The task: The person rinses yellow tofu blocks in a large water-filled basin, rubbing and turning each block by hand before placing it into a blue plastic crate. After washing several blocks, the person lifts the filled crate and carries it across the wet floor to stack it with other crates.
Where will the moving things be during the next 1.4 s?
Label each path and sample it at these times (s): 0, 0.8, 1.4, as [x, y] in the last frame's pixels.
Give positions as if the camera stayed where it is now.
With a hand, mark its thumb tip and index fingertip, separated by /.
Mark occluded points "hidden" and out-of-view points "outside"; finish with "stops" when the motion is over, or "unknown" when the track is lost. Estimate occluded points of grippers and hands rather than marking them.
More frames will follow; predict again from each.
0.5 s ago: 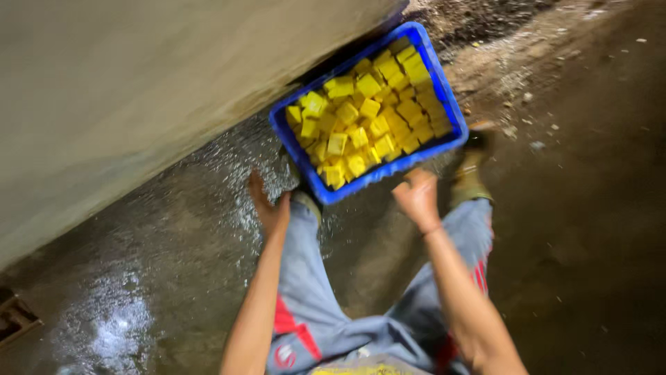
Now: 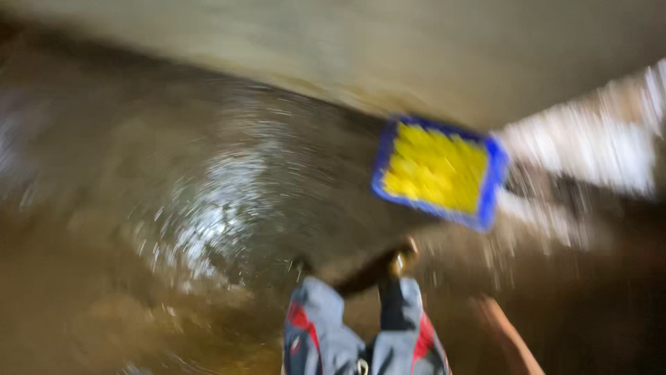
left hand: [279, 315]/[272, 304] outside outside
right hand: [446, 279]/[448, 273] [18, 339]/[29, 327] outside

